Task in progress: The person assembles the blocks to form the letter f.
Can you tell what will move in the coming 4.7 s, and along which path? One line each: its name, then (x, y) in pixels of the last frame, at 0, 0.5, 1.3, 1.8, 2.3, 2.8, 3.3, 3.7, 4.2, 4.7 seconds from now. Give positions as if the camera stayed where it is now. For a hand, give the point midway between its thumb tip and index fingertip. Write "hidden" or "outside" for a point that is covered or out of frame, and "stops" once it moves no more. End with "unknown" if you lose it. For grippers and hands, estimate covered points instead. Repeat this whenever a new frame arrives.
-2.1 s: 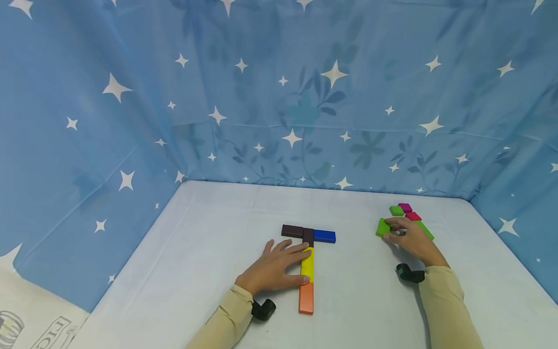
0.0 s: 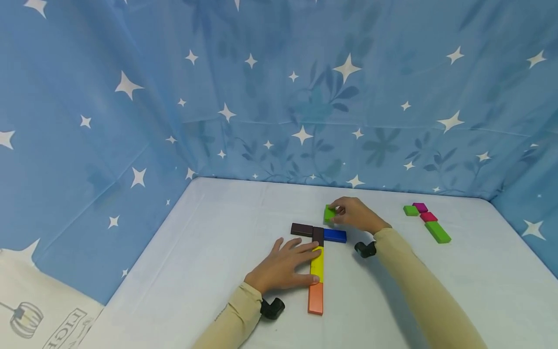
long green block: (330, 215) (318, 215) stops
right hand: (335, 215) (322, 218) (321, 221) (322, 221) (325, 219) (348, 213) (408, 219) (442, 230) (445, 234) (441, 237)

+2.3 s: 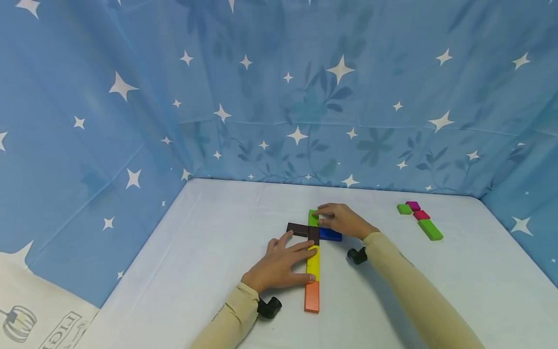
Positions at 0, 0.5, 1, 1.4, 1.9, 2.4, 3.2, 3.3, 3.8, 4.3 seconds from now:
long green block: (430, 230) (430, 230) (429, 229) (428, 228) (430, 229) (427, 230) (425, 232) (425, 232) (417, 229) (401, 219)
right hand: (320, 218) (342, 212) (402, 217) (434, 227) (438, 231) (433, 234) (431, 236) (431, 235) (425, 230) (406, 219)

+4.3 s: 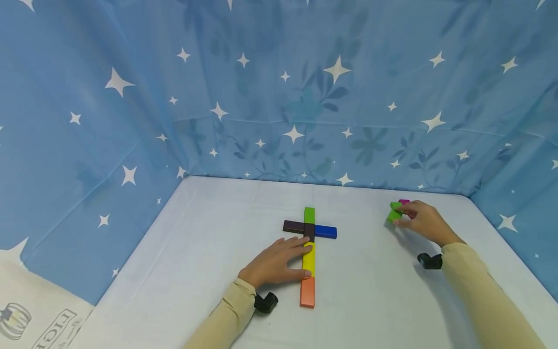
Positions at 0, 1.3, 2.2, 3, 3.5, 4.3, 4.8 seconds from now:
long green block: (394, 216) (334, 193) (316, 198) stops
right hand: (399, 216) (337, 194) (318, 197) (316, 201) (316, 202) (317, 202) (323, 193)

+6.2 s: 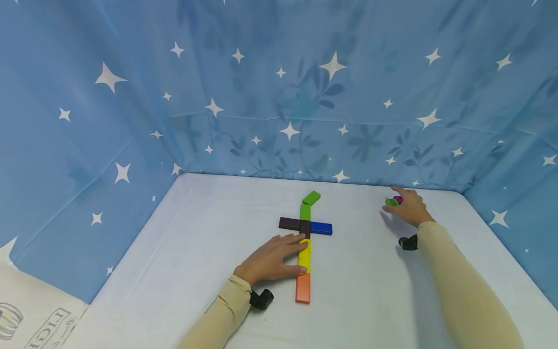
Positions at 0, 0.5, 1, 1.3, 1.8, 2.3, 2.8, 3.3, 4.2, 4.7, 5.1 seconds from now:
small red block: (407, 209) (407, 209) (409, 209) (407, 207) (399, 198) (379, 189) (357, 187) (340, 190) (325, 194) stops
right hand: (394, 199) (417, 210) (419, 214) (419, 211) (409, 201) (386, 192) (365, 189) (347, 192) (332, 196) stops

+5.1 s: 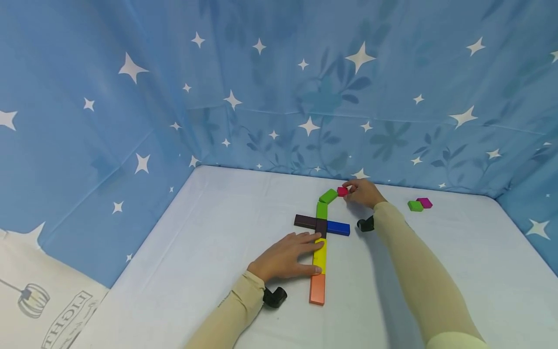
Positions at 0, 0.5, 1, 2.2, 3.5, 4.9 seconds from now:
small green block: (415, 206) (415, 206) (415, 206) (415, 206) (410, 209) (361, 197)
right hand: (349, 193) (349, 192) (355, 188) (425, 210) (417, 212) (365, 198)

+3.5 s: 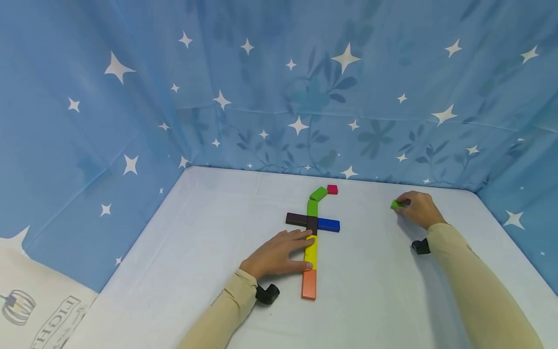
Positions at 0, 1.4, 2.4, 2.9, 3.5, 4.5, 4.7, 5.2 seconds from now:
small green block: (397, 205) (350, 194) (343, 192) stops
small magenta block: (409, 198) (409, 198) (409, 198) (409, 198) hidden (402, 205) (388, 203) (368, 200)
right hand: (403, 207) (354, 195) (346, 192) (351, 187) (390, 192) (409, 208) (395, 207) (373, 204)

